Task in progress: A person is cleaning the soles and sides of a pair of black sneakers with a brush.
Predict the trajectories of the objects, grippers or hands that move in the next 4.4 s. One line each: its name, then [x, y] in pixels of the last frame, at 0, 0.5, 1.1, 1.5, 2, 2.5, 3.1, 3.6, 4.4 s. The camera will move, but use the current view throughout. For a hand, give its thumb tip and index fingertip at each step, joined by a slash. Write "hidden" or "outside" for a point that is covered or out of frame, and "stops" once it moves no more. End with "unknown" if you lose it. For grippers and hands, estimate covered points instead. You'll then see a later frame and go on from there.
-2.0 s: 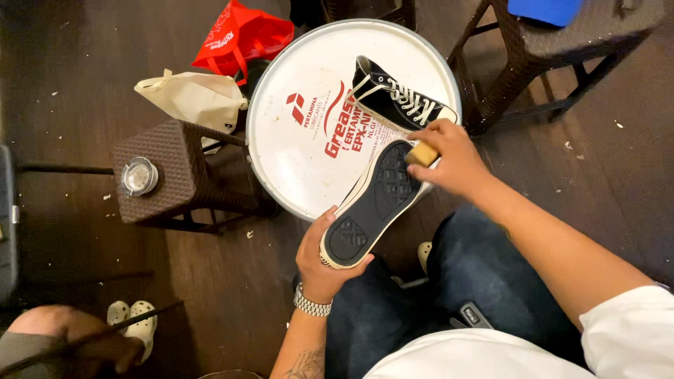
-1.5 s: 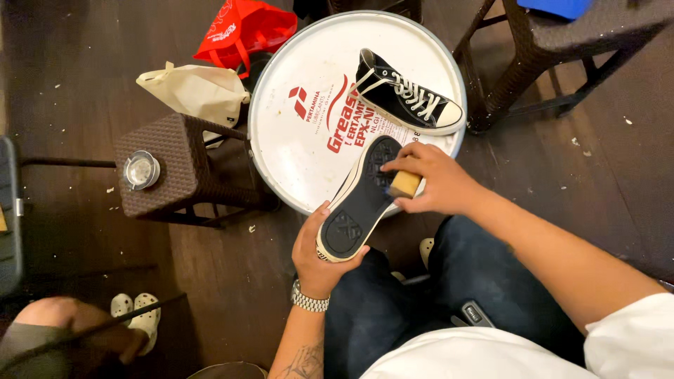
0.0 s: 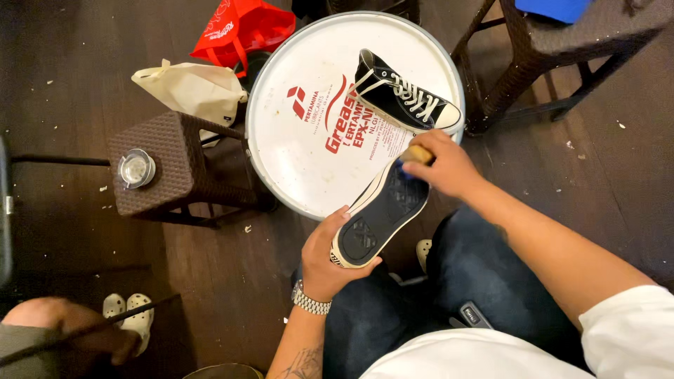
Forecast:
black high-top sneaker: [379, 213] [377, 220] [366, 213] [357, 221] [357, 220] [364, 222] [360, 206] [352, 212] [353, 202]
wooden brush with blue bristles: [415, 157] [400, 177] [384, 201] [373, 209] [377, 204] [378, 198] [369, 229] [374, 212] [386, 186]
left hand: [380, 257]/[348, 216] [381, 257]/[353, 215] [380, 247]/[349, 209] [380, 242]/[347, 206] [377, 240]/[343, 205] [385, 245]/[350, 206] [376, 244]/[342, 205] [376, 245]/[341, 204] [363, 240]/[321, 204]
right hand: [407, 162]/[414, 146] [391, 185]/[396, 161] [374, 229]/[376, 194] [368, 226]/[373, 207] [369, 212]/[380, 204] [370, 203]/[385, 196] [361, 244]/[367, 223] [365, 228]/[374, 213] [379, 198]/[393, 181]

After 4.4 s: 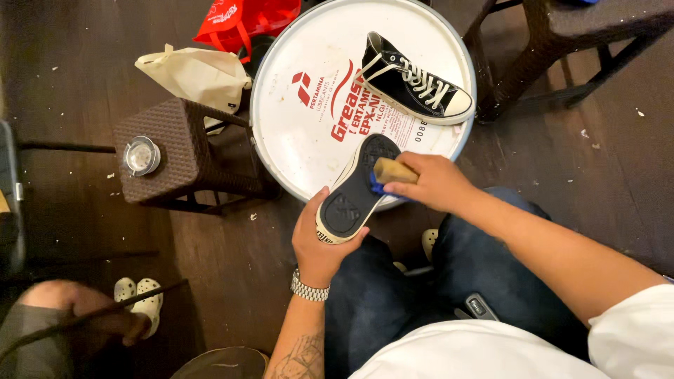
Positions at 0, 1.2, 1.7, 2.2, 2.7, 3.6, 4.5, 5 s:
black high-top sneaker: [357, 191] [380, 196] [366, 207] [367, 190] [371, 191] [357, 213] [369, 224] [365, 226]
wooden brush with blue bristles: [392, 174] [412, 146] [384, 184] [375, 207] [370, 220] [379, 190] [378, 198] [371, 210]
left hand: [367, 229]/[325, 192] [383, 242]/[349, 201] [385, 232]/[350, 195] [383, 229]/[349, 192] [377, 234]/[345, 190] [367, 220]/[329, 194] [385, 228]/[348, 202] [383, 227]/[344, 202]
right hand: [384, 186]/[398, 169] [402, 149]/[420, 145] [379, 184]/[392, 175] [372, 203]/[381, 195] [365, 225]/[371, 208] [380, 205]/[378, 172] [373, 208]/[372, 178] [368, 217]/[368, 182]

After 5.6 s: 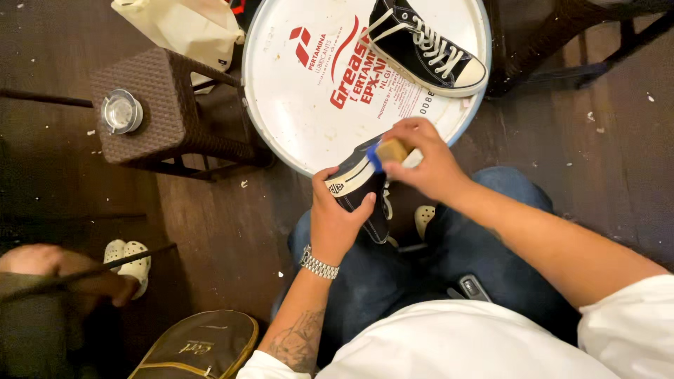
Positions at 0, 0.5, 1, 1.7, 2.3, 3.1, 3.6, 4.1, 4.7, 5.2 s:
black high-top sneaker: [359, 186] [352, 176] [351, 164] [354, 168] [354, 159] [361, 169] [368, 162] [353, 171] [344, 176] [354, 172]
wooden brush with blue bristles: [390, 153] [406, 128] [442, 93] [427, 104] [453, 88] [437, 101] [417, 120] [379, 197] [373, 211] [387, 175]
left hand: [373, 192]/[332, 167] [350, 176]/[316, 168] [328, 179]/[299, 164] [334, 184]/[303, 170] [323, 188]/[296, 171] [348, 190]/[313, 174] [371, 194]/[327, 171] [372, 207]/[342, 169] [379, 200]/[370, 177] [371, 216]/[368, 165]
right hand: [381, 176]/[382, 142] [395, 142]/[400, 119] [432, 96]/[444, 78] [415, 121]/[424, 92] [449, 89]/[455, 76] [420, 117]/[436, 90] [411, 123]/[423, 104] [374, 232]/[383, 181] [369, 249]/[365, 197] [380, 209]/[386, 160]

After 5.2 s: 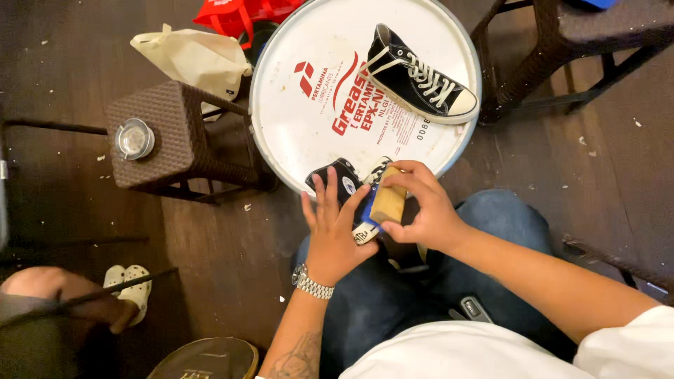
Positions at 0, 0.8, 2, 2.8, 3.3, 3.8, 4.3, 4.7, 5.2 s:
black high-top sneaker: [355, 195] [337, 186] [343, 174] [341, 171] [343, 171] [351, 178] [346, 185] stops
wooden brush with blue bristles: [386, 198] [378, 198] [401, 170] [414, 154] [436, 129] [421, 147] [389, 186] [387, 189] [380, 198]
left hand: [372, 237]/[368, 188] [359, 198]/[292, 179] [342, 208]/[303, 181] [341, 214]/[298, 180] [341, 215]/[297, 180] [357, 211]/[314, 182] [353, 204]/[312, 191] [333, 202]/[310, 190] [332, 202]/[309, 194]
right hand: [380, 230]/[385, 184] [371, 220]/[380, 182] [389, 202]/[391, 165] [413, 164]/[422, 132] [429, 145]/[437, 114] [405, 168]/[414, 137] [383, 198]/[392, 174] [378, 209]/[384, 177] [378, 211]/[384, 180]

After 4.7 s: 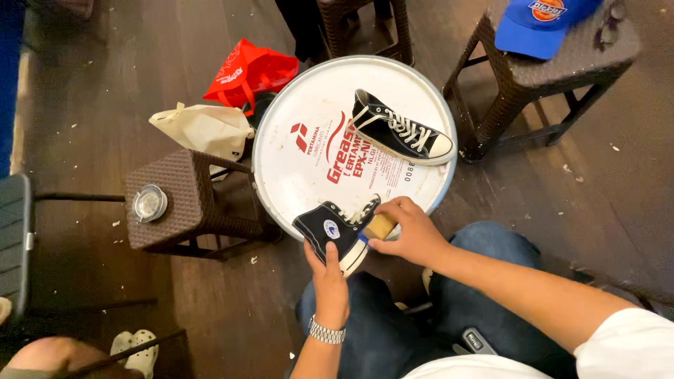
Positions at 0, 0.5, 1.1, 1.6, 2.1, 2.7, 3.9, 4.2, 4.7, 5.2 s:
wooden brush with blue bristles: [377, 228] [371, 237] [370, 239] [376, 229] [370, 249] [375, 231] [390, 208] [372, 235] stops
left hand: [327, 245]/[307, 236] [326, 245]/[306, 240] [328, 245]/[306, 240] [331, 245]/[311, 242] [323, 246]/[308, 239] [347, 246]/[310, 243] [336, 245]/[310, 243] [332, 242]/[309, 244] [329, 242]/[317, 234] [346, 244]/[340, 226]
right hand: [371, 248]/[373, 218] [370, 249]/[373, 221] [367, 263]/[366, 229] [370, 259]/[367, 220] [369, 264]/[368, 229] [371, 252]/[367, 223] [381, 225]/[385, 199] [371, 249]/[369, 223] [366, 258]/[360, 227] [368, 274]/[360, 230]

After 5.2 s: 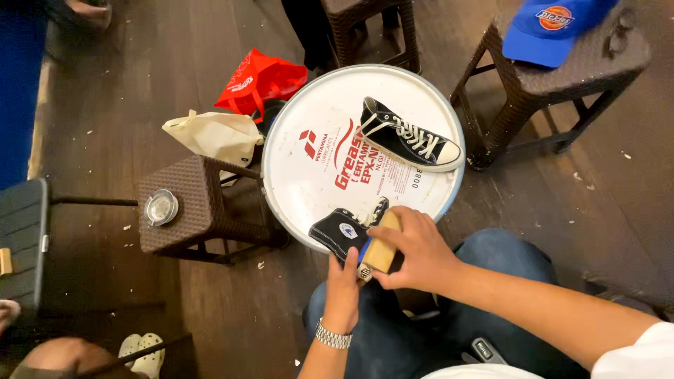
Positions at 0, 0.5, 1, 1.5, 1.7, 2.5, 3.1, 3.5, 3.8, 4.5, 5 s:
black high-top sneaker: [352, 233] [350, 233] [350, 233] [346, 232] [351, 232] [351, 232] [346, 231] [347, 231] [337, 215] [341, 219] [343, 220]
wooden brush with blue bristles: [380, 244] [381, 252] [374, 271] [385, 234] [374, 275] [391, 222] [376, 251] [385, 232] [402, 201] [427, 170] [412, 193]
left hand: [354, 248]/[348, 231] [346, 248]/[344, 237] [346, 250]/[345, 237] [340, 247]/[339, 238] [345, 247]/[344, 239] [347, 246]/[341, 235] [332, 249]/[323, 239] [354, 251]/[330, 237] [335, 250]/[312, 229] [335, 258]/[310, 229] [342, 260]/[312, 233]
right hand: [376, 279]/[368, 235] [377, 278]/[368, 233] [378, 308]/[357, 269] [382, 268]/[371, 226] [377, 305]/[360, 257] [382, 247]/[381, 211] [372, 271]/[369, 238] [380, 253]/[379, 218] [399, 209]/[408, 178] [418, 190]/[429, 155] [405, 208]/[410, 171]

